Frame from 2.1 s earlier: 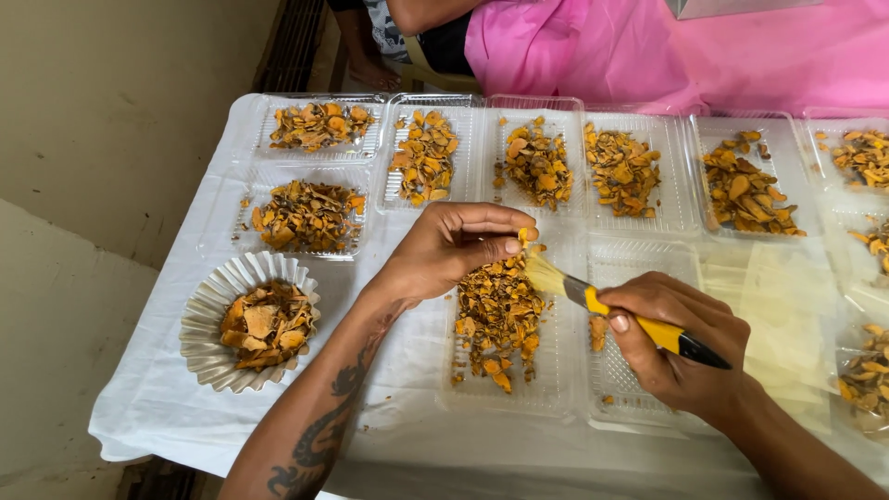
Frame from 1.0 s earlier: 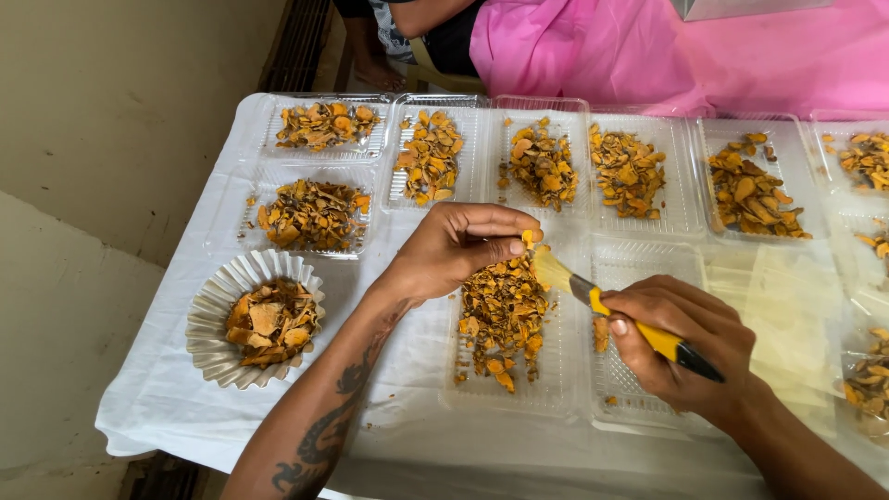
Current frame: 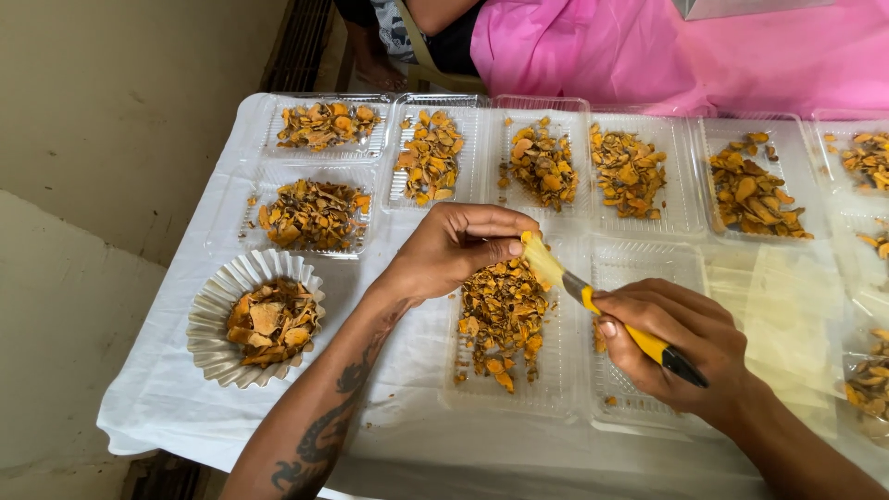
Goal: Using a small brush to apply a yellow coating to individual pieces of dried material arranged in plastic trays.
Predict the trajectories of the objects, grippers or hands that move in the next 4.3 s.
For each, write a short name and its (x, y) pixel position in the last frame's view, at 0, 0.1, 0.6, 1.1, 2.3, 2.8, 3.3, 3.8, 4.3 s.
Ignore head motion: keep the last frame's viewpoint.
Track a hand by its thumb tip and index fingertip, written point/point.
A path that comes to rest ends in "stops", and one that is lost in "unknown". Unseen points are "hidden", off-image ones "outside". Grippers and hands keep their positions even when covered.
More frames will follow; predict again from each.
yellow paintbrush with black tip: (613, 312) (623, 317) (620, 316) (628, 318) (637, 318) (630, 323) (621, 320) (633, 319) (638, 312)
right hand: (603, 323)/(601, 309) (620, 326)/(610, 314) (618, 325)/(608, 313) (623, 322)/(614, 307) (635, 323)/(622, 304) (622, 323)/(614, 311) (613, 324)/(603, 309) (626, 321)/(616, 309) (639, 322)/(627, 304)

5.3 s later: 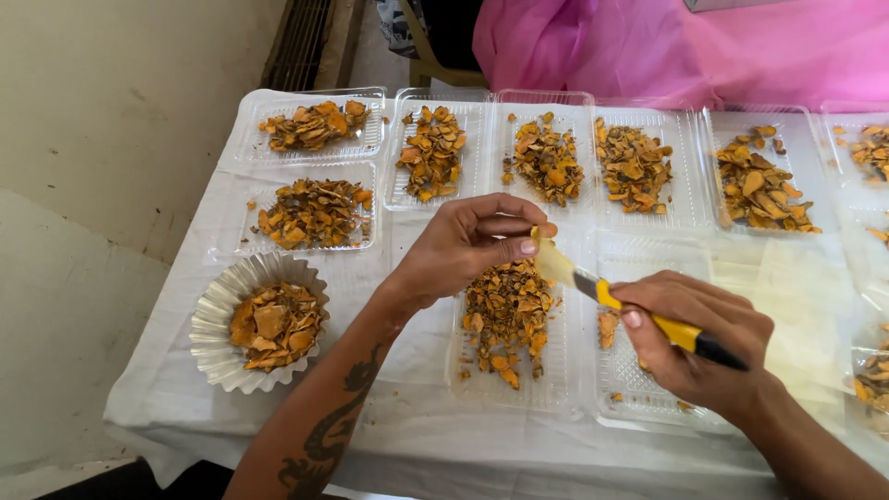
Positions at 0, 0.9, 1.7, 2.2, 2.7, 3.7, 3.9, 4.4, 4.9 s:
yellow paintbrush with black tip: (633, 307) (686, 279) (621, 270) (623, 271) (618, 272) (624, 273) (623, 274) (619, 288) (636, 281)
dried orange-brown slice: hidden hidden hidden hidden hidden hidden hidden (516, 288) (525, 262)
left hand: (535, 251)/(544, 221) (499, 248)/(518, 247) (481, 237)/(497, 235) (470, 207)/(473, 213) (358, 207)/(372, 208) (475, 327)/(485, 317) (476, 326)/(482, 322) (512, 293)/(519, 280) (521, 266)/(534, 255)
right hand: (628, 305)/(621, 294) (696, 274)/(680, 264) (618, 282)/(606, 262) (619, 282)/(609, 260) (612, 284)/(603, 264) (619, 282)/(610, 264) (616, 284)/(609, 265) (621, 299)/(606, 281) (637, 286)/(623, 268)

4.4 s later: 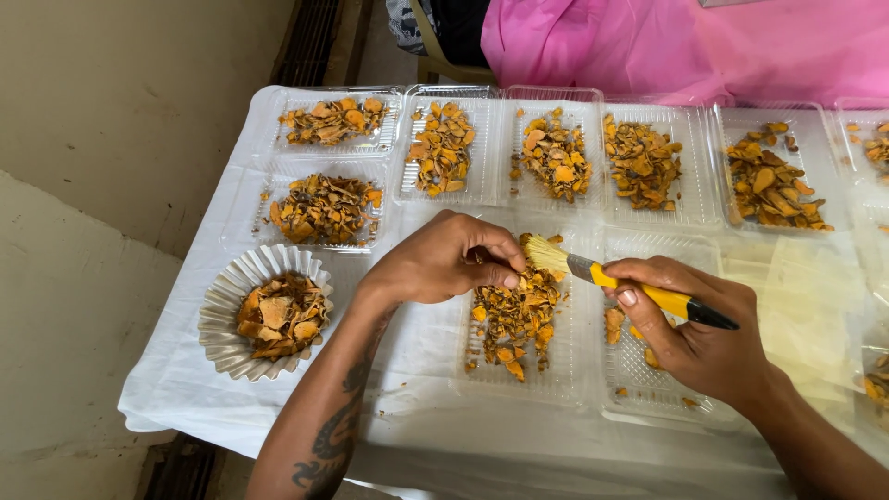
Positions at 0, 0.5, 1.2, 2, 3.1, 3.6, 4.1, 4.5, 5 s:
yellow paintbrush with black tip: (625, 282) (643, 275) (654, 275) (643, 286) (651, 280) (665, 294) (658, 305) (647, 291) (646, 291)
dried orange-brown slice: (522, 282) (532, 257) (536, 247) (534, 233) (542, 233) (544, 233) (546, 230) (539, 231) (537, 231)
left hand: (518, 287)/(525, 274) (527, 260)/(540, 249) (536, 254)/(538, 243) (531, 236)/(540, 222) (534, 244)/(543, 222) (537, 244)/(545, 221) stops
right hand: (627, 293)/(612, 275) (644, 280)/(629, 262) (660, 282)/(643, 264) (647, 293)/(635, 278) (656, 283)/(645, 267) (677, 297)/(660, 281) (661, 300)/(642, 287) (653, 299)/(636, 280) (652, 302)/(636, 282)

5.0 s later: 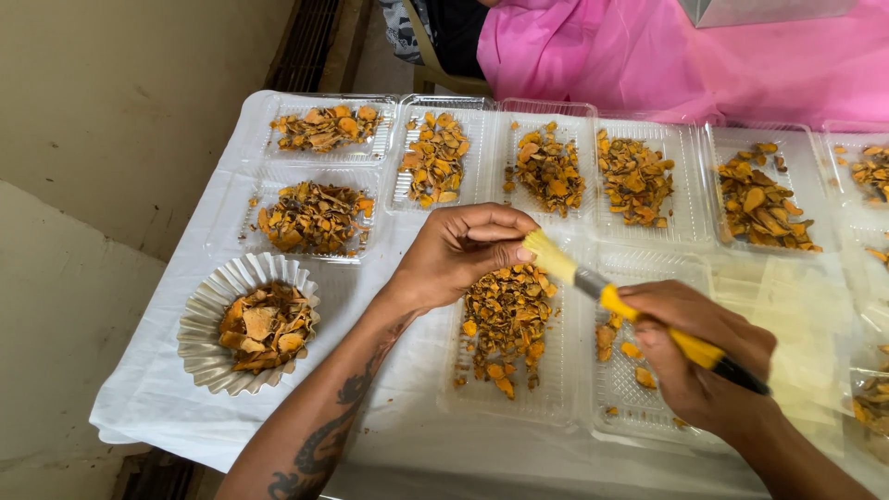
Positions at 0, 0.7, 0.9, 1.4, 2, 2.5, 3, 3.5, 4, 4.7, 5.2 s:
yellow paintbrush with black tip: (640, 311) (654, 308) (651, 321) (653, 316) (668, 317) (671, 305) (643, 318) (648, 309) (657, 305) (661, 314) (656, 323)
right hand: (646, 323)/(631, 301) (667, 318)/(652, 300) (659, 328)/(644, 307) (661, 325)/(647, 306) (680, 316)/(659, 299) (689, 317)/(670, 294) (646, 317)/(625, 302) (653, 314)/(635, 298) (671, 311)/(648, 288) (674, 316)/(654, 302) (665, 321)/(641, 309)

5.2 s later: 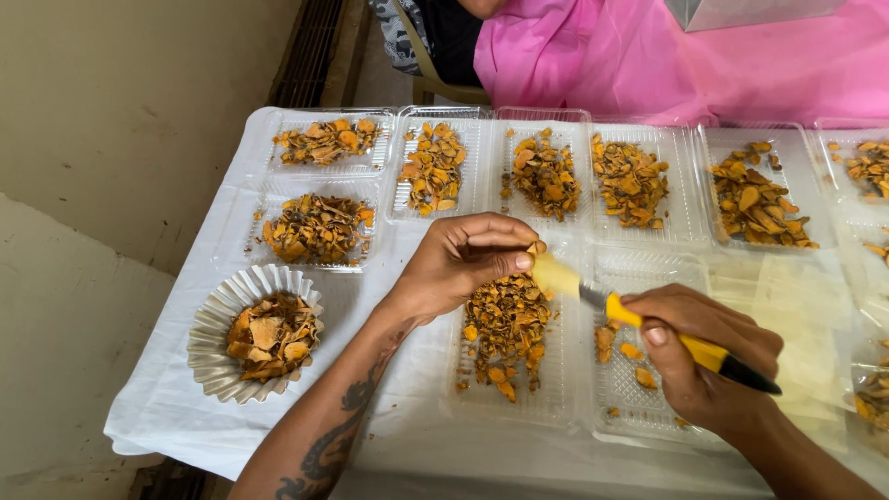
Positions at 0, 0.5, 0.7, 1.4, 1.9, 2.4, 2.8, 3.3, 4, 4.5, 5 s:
yellow paintbrush with black tip: (647, 322) (648, 324) (648, 309) (653, 302) (643, 320) (627, 321) (636, 321) (635, 330) (649, 322) (653, 310) (643, 306)
left hand: (529, 267)/(536, 239) (527, 258)/(537, 239) (524, 256)/(532, 230) (528, 254)/(540, 220) (529, 259)/(544, 226) (527, 259)/(545, 236) (528, 264)/(546, 228) (528, 262)/(545, 235) (521, 250)/(537, 239) (525, 247)/(534, 235) (527, 256)/(537, 219)
right hand: (656, 321)/(632, 309) (656, 321)/(632, 304) (663, 312)/(640, 292) (670, 326)/(654, 294) (652, 324)/(631, 308) (632, 330)/(614, 306) (646, 334)/(630, 311) (644, 334)/(623, 316) (656, 320)/(631, 307) (669, 324)/(651, 299) (653, 314)/(631, 298)

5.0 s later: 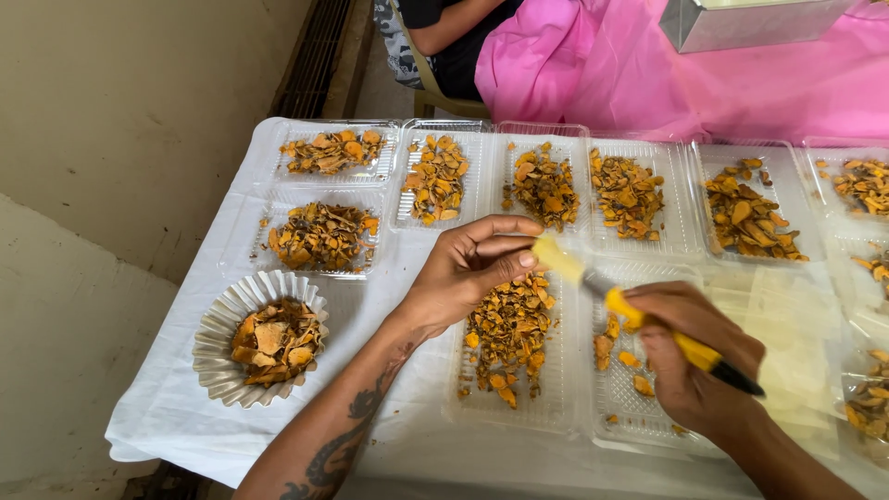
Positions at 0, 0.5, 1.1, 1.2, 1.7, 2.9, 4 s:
yellow paintbrush with black tip: (642, 314) (650, 314) (641, 315) (638, 335) (632, 336) (639, 335) (694, 308)
dried orange-brown slice: (536, 251) (540, 256) (538, 252) (541, 249) (539, 248) (537, 248) (686, 357)
left hand: (530, 265)/(539, 229) (535, 270)/(542, 237) (530, 267)/(538, 234) (530, 266)/(538, 236) (529, 265)/(538, 235) (528, 263)/(538, 233) (554, 288)/(560, 277)
right hand: (651, 322)/(630, 307) (662, 327)/(648, 304) (646, 327)/(628, 308) (643, 332)/(620, 318) (636, 332)/(616, 316) (645, 334)/(622, 317) (727, 314)/(695, 297)

